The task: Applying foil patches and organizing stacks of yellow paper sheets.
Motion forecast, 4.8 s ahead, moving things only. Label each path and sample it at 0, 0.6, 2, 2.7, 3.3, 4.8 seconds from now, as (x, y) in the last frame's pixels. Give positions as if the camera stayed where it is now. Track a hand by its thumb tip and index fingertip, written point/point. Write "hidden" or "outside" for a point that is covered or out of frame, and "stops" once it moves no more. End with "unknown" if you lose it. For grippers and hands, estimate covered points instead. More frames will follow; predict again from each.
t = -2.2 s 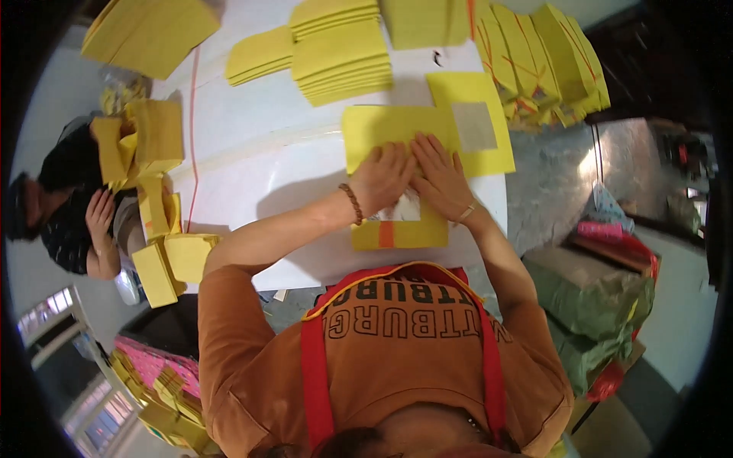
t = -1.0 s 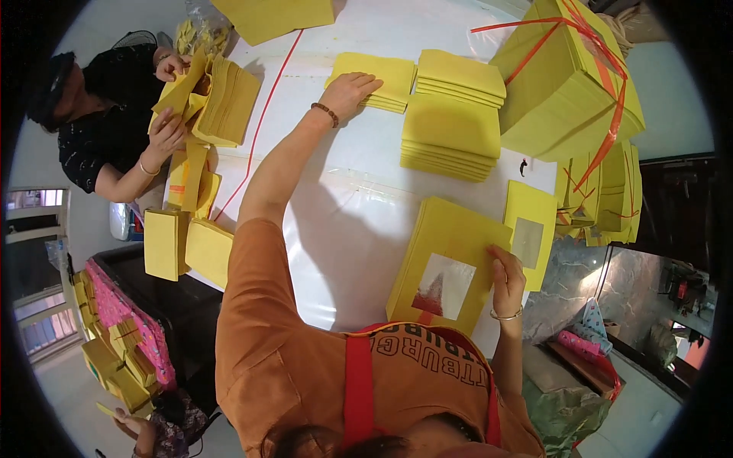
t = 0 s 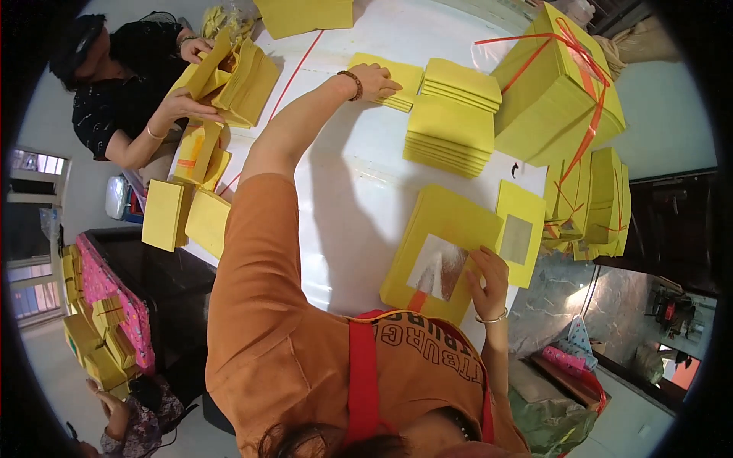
left hand: (387, 92)/(397, 88) (413, 242)/(426, 231) (396, 299)/(402, 294) (400, 295)/(405, 288) (402, 261)/(399, 263) (410, 258)/(412, 251)
right hand: (471, 272)/(475, 254) (449, 281)/(452, 268) (488, 272)/(470, 250) (477, 265)/(456, 251) (466, 274)/(464, 252) (461, 284)/(461, 275)

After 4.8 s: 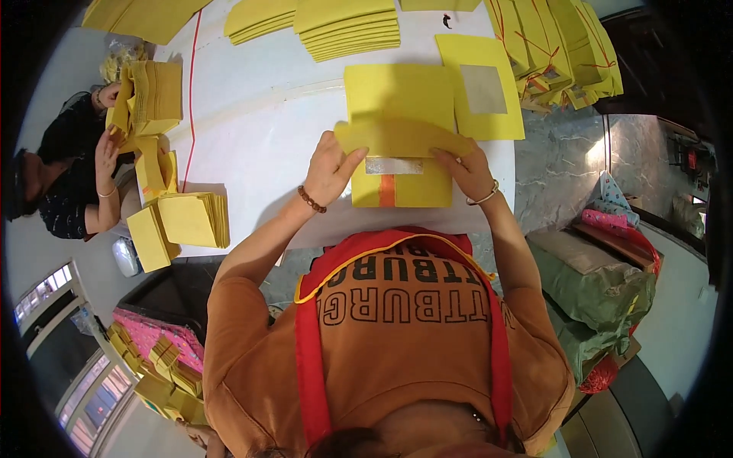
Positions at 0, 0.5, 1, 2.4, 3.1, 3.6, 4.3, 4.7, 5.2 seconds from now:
yellow foil-patched paper bundle: (402, 124) (401, 112) (403, 110) (397, 117) outside (258, 3) (260, 11) stops
left hand: (363, 150)/(365, 143) (362, 125)/(362, 128) (360, 116)/(347, 103) (408, 155)/(419, 129) (240, 27)/(244, 3) (269, 21)/(277, 2) (279, 33)/(295, 8) (270, 31)/outside (389, 199)/(405, 171)
right hand: (437, 157)/(433, 147) (437, 130)/(446, 112) (436, 128)/(442, 115) (424, 139)/(428, 104) (494, 109)/(479, 97) (461, 122)/(449, 115) (456, 128)/(447, 117) (452, 144)/(448, 125) (428, 158)/(426, 141)

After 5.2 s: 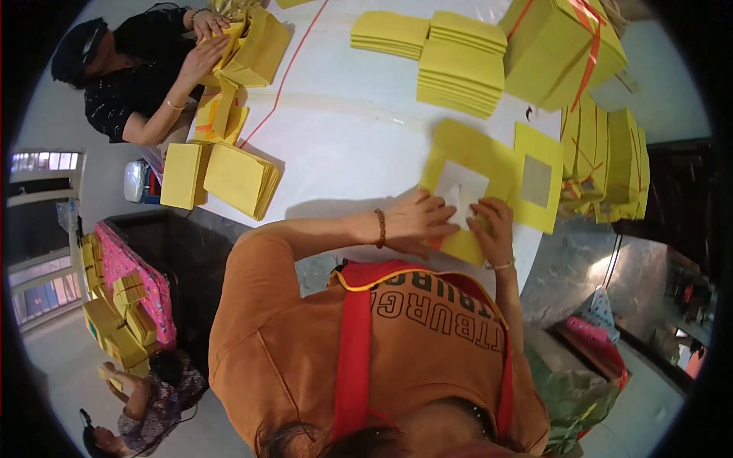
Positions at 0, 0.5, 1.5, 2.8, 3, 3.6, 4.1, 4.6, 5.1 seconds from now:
yellow foil-patched paper bundle: (465, 189) (463, 191) (465, 187) (454, 213) (457, 202) (458, 189) stops
left hand: (430, 243)/(454, 225) (430, 235)/(434, 228) (426, 216)/(425, 218) (407, 230)/(427, 229) (413, 223)/(420, 215) (431, 182)/(428, 184) (444, 182)/(446, 157) (458, 217)/(472, 195) (447, 223)/(468, 203)
right hand: (472, 221)/(477, 207) (481, 211)/(476, 207) (499, 210)/(477, 211) (476, 246)/(473, 236) (476, 244)/(475, 233) (479, 215)/(488, 198) (480, 213)/(488, 196) (465, 213)/(482, 183) (462, 212)/(479, 183)

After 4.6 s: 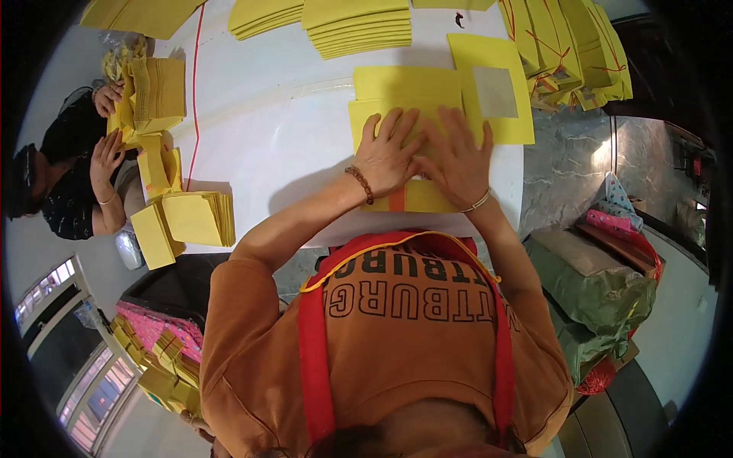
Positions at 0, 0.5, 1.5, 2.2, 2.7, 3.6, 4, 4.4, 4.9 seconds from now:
yellow foil-patched paper bundle: (408, 133) (408, 128) outside (265, 15) stops
left hand: (418, 163)/(425, 134) (409, 174)/(422, 145) (248, 15)/outside (291, 30)/(285, 6) (280, 9)/outside (388, 207)/(398, 177) (382, 185)/(381, 181) (374, 177)/(374, 178) (372, 173)/(374, 176)
right hand: (422, 157)/(429, 119) (422, 155)/(430, 117) (432, 161)/(428, 138) (433, 164)/(430, 145) (431, 158)/(426, 139) (437, 166)/(432, 156) (450, 158)/(429, 159) (469, 155)/(433, 155) (473, 159)/(438, 140)

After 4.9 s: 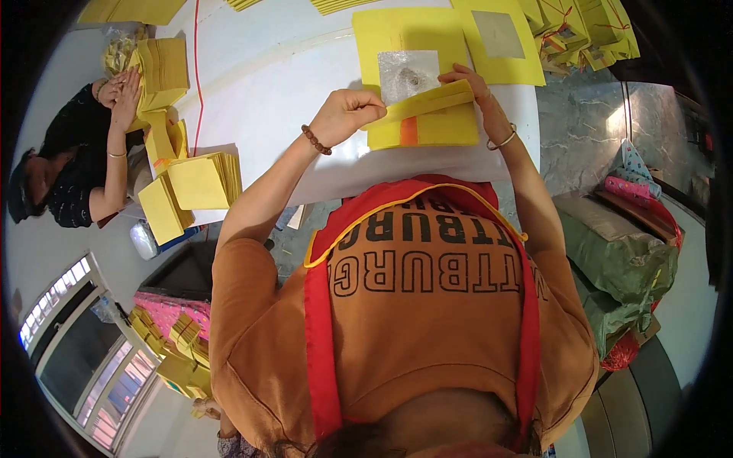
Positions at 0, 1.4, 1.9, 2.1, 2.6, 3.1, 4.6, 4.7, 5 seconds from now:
yellow foil-patched paper bundle: (412, 66) (418, 86) (416, 80) (415, 80) (418, 77) (415, 73) outside stops
left hand: (380, 112)/(382, 116) (384, 98)/(382, 104) (378, 90)/(379, 102) (375, 86)/(378, 96) (396, 81)/(384, 61) (432, 116)/(432, 87) outside outside outside
right hand: (483, 89)/(444, 78) (462, 97)/(461, 85) (456, 91)/(458, 74) (456, 89)/(458, 73) (455, 90)/(457, 77) (433, 86)/(436, 51) (472, 73)/(465, 65) stops

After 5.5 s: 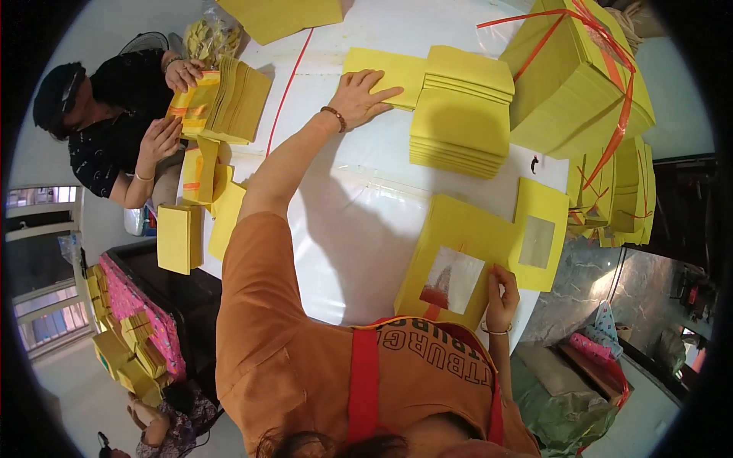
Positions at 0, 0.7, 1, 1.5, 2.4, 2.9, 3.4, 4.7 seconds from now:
left hand: (388, 106)/(400, 88) (413, 154)/(426, 132) (421, 320)/(441, 306) (419, 315)/(423, 302) (414, 280)/(412, 277) (407, 271)/(426, 269) (411, 295)/(408, 288) (456, 296)/(472, 273)
right hand: (493, 278)/(494, 267) (476, 298)/(484, 282) (465, 294)/(470, 280) (468, 289)/(465, 283) (474, 291)/(474, 275) (474, 301)/(475, 290) (464, 318)/(467, 307) (472, 289)/(483, 273)

